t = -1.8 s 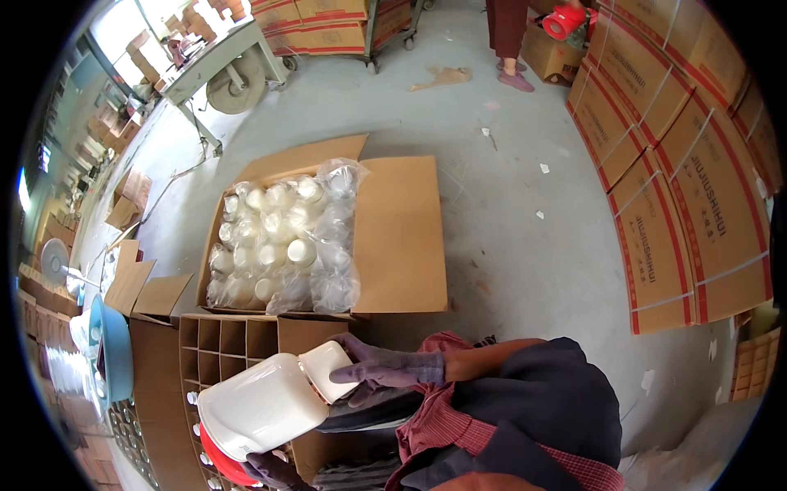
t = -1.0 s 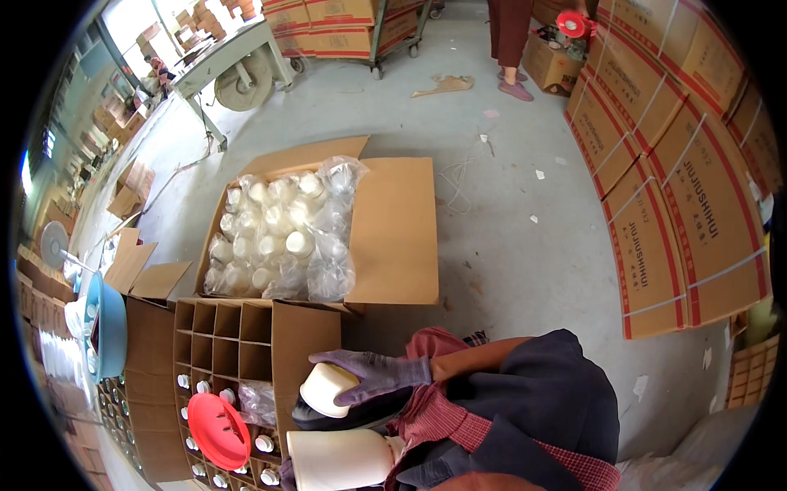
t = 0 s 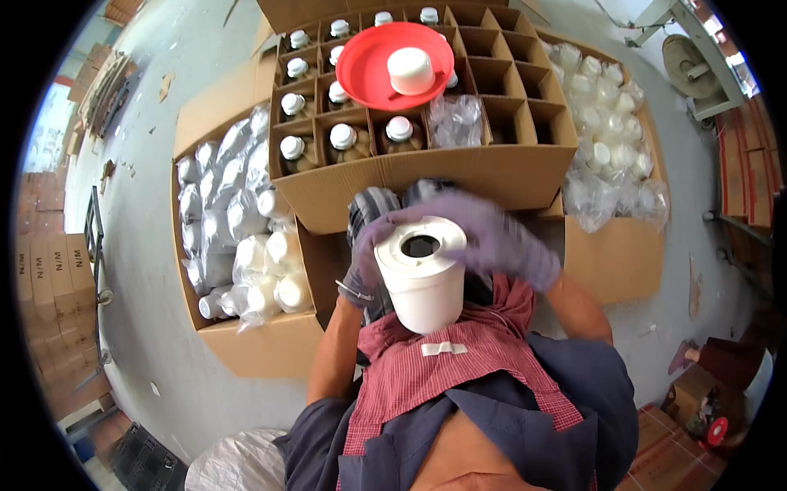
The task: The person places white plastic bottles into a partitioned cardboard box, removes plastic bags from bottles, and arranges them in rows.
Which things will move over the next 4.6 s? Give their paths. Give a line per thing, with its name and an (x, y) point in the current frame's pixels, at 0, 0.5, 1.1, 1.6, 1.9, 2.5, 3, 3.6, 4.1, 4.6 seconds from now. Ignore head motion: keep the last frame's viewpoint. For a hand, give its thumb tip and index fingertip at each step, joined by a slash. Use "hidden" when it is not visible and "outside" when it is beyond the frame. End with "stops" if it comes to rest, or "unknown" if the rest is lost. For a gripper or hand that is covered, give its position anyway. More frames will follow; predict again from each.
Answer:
cream thermos shell with handle: (424, 285) (456, 294) (490, 312) (452, 301) (438, 317) (471, 233) (449, 308) (389, 270) (404, 267) (404, 267)
cream thermos base with black plug: (421, 247) (462, 249) (488, 264) (514, 280) (495, 313) (516, 219) (473, 270) (356, 107) (384, 47) (384, 47)
silver glass thermos liner: (347, 144) (347, 144) (347, 144) (347, 144) (347, 144) (347, 144) (347, 144) (347, 144) (340, 156) (284, 130)
left hand: (385, 227)/(414, 218) (414, 258)/(420, 225) (423, 326)/(416, 263) (462, 291)/(463, 238) (469, 262)/(467, 212) (460, 247)/(459, 209) (439, 288)/(441, 262) (442, 300)/(448, 285) (399, 322)/(403, 320) (254, 157)/(288, 130)
right hand: (429, 238)/(418, 203) (471, 291)/(467, 227) (526, 289)/(498, 277) (486, 334)/(495, 232) (486, 353)/(468, 263) (493, 274)/(518, 201) (483, 329)/(452, 211) (411, 136)/(310, 87) (345, 160)/(338, 141) (318, 154)/(303, 110)

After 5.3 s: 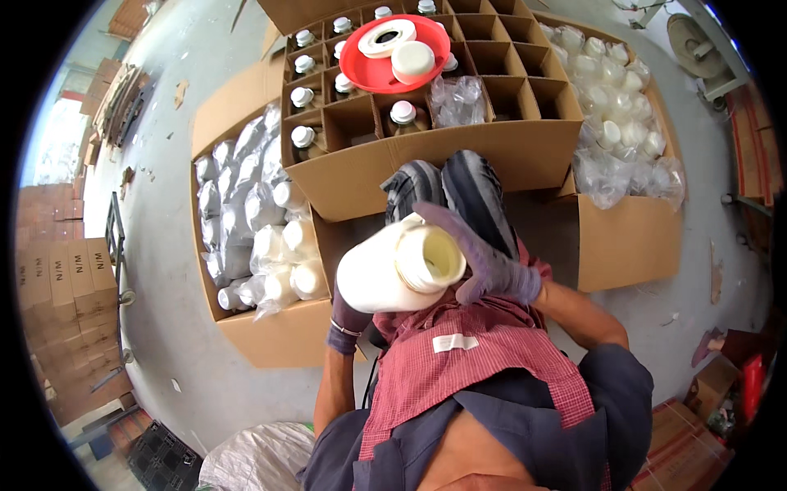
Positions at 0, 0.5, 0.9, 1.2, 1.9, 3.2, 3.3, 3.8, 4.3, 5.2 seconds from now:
cream thermos shell with handle: (393, 268) (393, 234) (373, 210) (427, 239) (432, 251) (432, 251) (432, 251) (432, 251) (450, 270) (484, 222)
cream thermos base with black plug: (386, 38) (386, 38) (386, 38) (386, 38) (362, 22) (381, 107) (372, 87) (420, 206) (448, 230) (530, 223)
silver glass thermos liner: (433, 258) (423, 202) (454, 186) (425, 213) (426, 232) (426, 232) (426, 232) hidden hidden hidden
left hand: (387, 288)/(375, 258) (414, 259)/(405, 226) (349, 228)/(350, 207) (421, 216)/(402, 211) (410, 168)/(401, 149) (350, 106)/(388, 86) (378, 112)/(385, 78) (415, 249)/(428, 203) (440, 263)/(439, 219) (440, 231)/(464, 208)
right hand: (444, 309)/(425, 223) (420, 259)/(403, 152) (433, 243)/(443, 149) (466, 240)/(464, 221) (379, 24)/(376, 13) (403, 128)/(395, 84) (387, 116)/(388, 71) (464, 153)/(458, 153) (418, 212)/(402, 205) (507, 193)/(486, 182)

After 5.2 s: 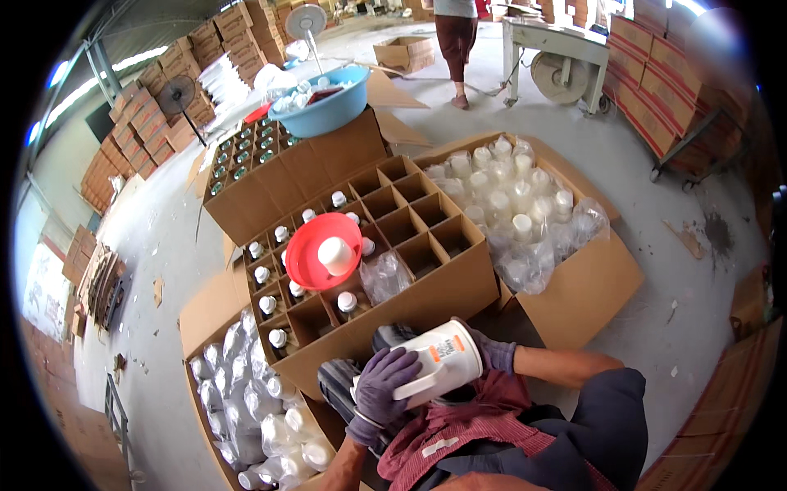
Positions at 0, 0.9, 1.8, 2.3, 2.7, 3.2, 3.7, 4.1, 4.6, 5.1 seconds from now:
cream thermos shell with handle: (430, 365) (402, 381) (337, 399) (275, 338) (288, 325) (346, 413) (343, 406) (351, 411) (328, 396) (428, 407)
cream thermos cup lid: (336, 255) (336, 255) (336, 255) (327, 334) (352, 356) (352, 453) (336, 445) (350, 424) (370, 394) (391, 361)
cream thermos base with black plug: (470, 347) (424, 336) (324, 360) (231, 336) (240, 305) (323, 380) (339, 377) (368, 386) (355, 382) hidden
red pronged wrench: hidden hidden hidden (330, 268) (330, 268) (333, 264) (353, 376) (350, 371) (335, 270) (340, 247)
left hand: (399, 385)/(409, 362) (368, 374)/(378, 362) (300, 407)/(304, 398) (316, 359)/(290, 345) (298, 370)/(293, 350) (325, 422)/(309, 409) (320, 397)/(319, 383) (306, 397)/(314, 394) (281, 394)/(276, 388) (380, 414)/(362, 394)
right hand: (443, 335)/(427, 333) (423, 339)/(400, 313) (327, 315)/(300, 288) (350, 341)/(324, 330) (359, 326)/(335, 356) (342, 262)/(338, 254) (351, 366)/(337, 372) (360, 384)/(363, 383) (333, 288)/(339, 288) (358, 325)/(351, 324)

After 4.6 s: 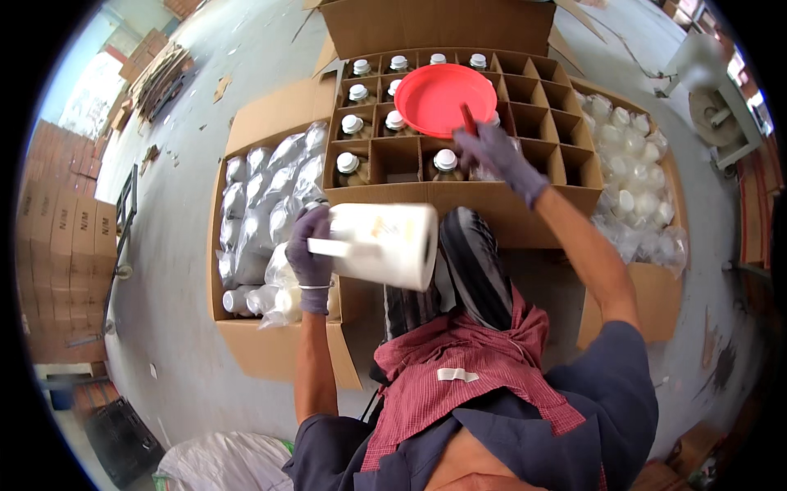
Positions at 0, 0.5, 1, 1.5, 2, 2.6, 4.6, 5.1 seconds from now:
cream thermos shell with handle: (379, 244) (469, 310) (465, 302) (452, 312) (452, 312) (452, 312) (255, 281) (264, 268)
cream thermos cup lid: (424, 265) (466, 243) (465, 251) (449, 258) (449, 258) (449, 258) (240, 276) (254, 263)
red pronged wrench: (469, 120) (467, 102) stops
clear plastic bag: hidden hidden (292, 224) (297, 169) (423, 132) (428, 159) (246, 279) (253, 266)
left hand: (335, 221)/(331, 212) (428, 294)/(426, 263) (298, 220)/(277, 224) (300, 171)/(303, 164) (383, 202)/(353, 135) (385, 187)/(392, 174) (284, 269)/(285, 271) (255, 281)/(256, 284)
right hand: (458, 137)/(460, 141) (463, 189)/(453, 183) (443, 212)/(432, 223) (363, 171)/(361, 157) (454, 63)/(440, 70) (471, 173)/(480, 141) (417, 259)/(413, 230) (376, 247)/(367, 231)

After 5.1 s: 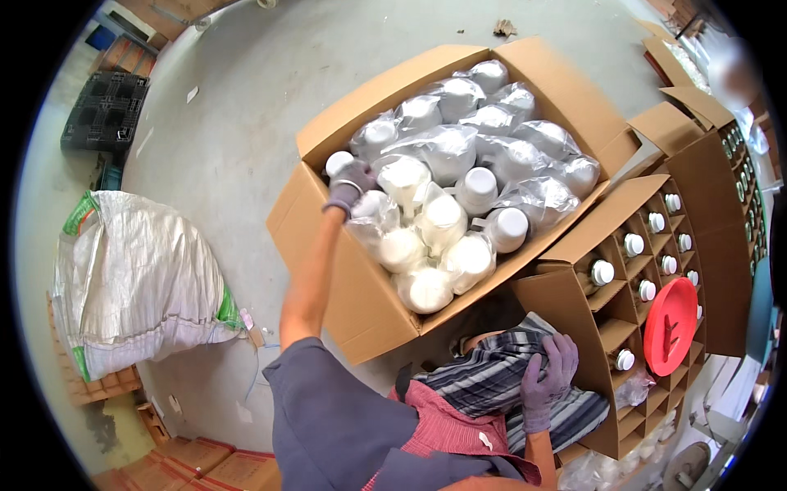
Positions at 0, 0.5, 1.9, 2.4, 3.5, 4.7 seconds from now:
grey thermos shell with handle: (376, 221) (376, 221) (538, 467) (544, 468) (556, 472) (556, 472)
grey thermos base with black plug: hidden hidden (567, 437) (567, 446) (629, 381) (674, 355)
silver glass thermos liner: (595, 276) (595, 276) (595, 276) (595, 276) (595, 276) (617, 329)
left hand: (378, 176)/(373, 175) (357, 204)/(353, 198) (564, 403)/(574, 390) (562, 412)/(562, 408) (614, 415)/(631, 386) (580, 264)/(605, 278)
right hand: (534, 355)/(546, 338) (533, 357)/(543, 341) (551, 462)/(565, 443) (543, 470)/(551, 459) (628, 400)/(633, 371) (624, 378)/(664, 366)

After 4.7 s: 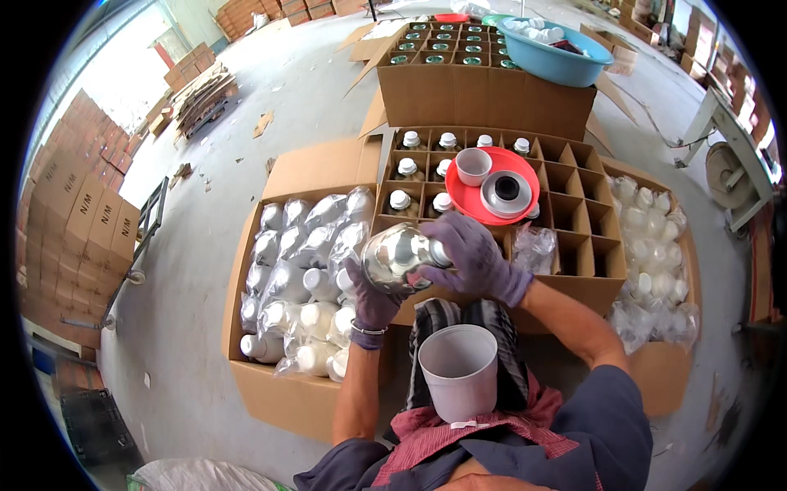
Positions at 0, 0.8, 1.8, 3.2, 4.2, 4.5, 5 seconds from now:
grey thermos shell with handle: (460, 373) (436, 400) (451, 358) (477, 378) (484, 379) stops
grey thermos base with black plug: (505, 193) (505, 193) (505, 193) (505, 193) (471, 242) (463, 252) (499, 297)
silver glass thermos liner: (400, 258) hidden (464, 322) (483, 359) stops
left hand: (341, 263)/(385, 243) (379, 382)/(395, 372) (443, 379)/(438, 345) (481, 367)/(478, 353) (482, 265)/(477, 238) (436, 243)/(466, 234) (495, 341)/(518, 306)
right hand: (420, 273)/(425, 231) (480, 433)/(492, 382) (457, 362)/(477, 285) (486, 251)/(491, 235) (477, 247)/(484, 220) (492, 269)/(488, 237) (502, 297)/(482, 288)

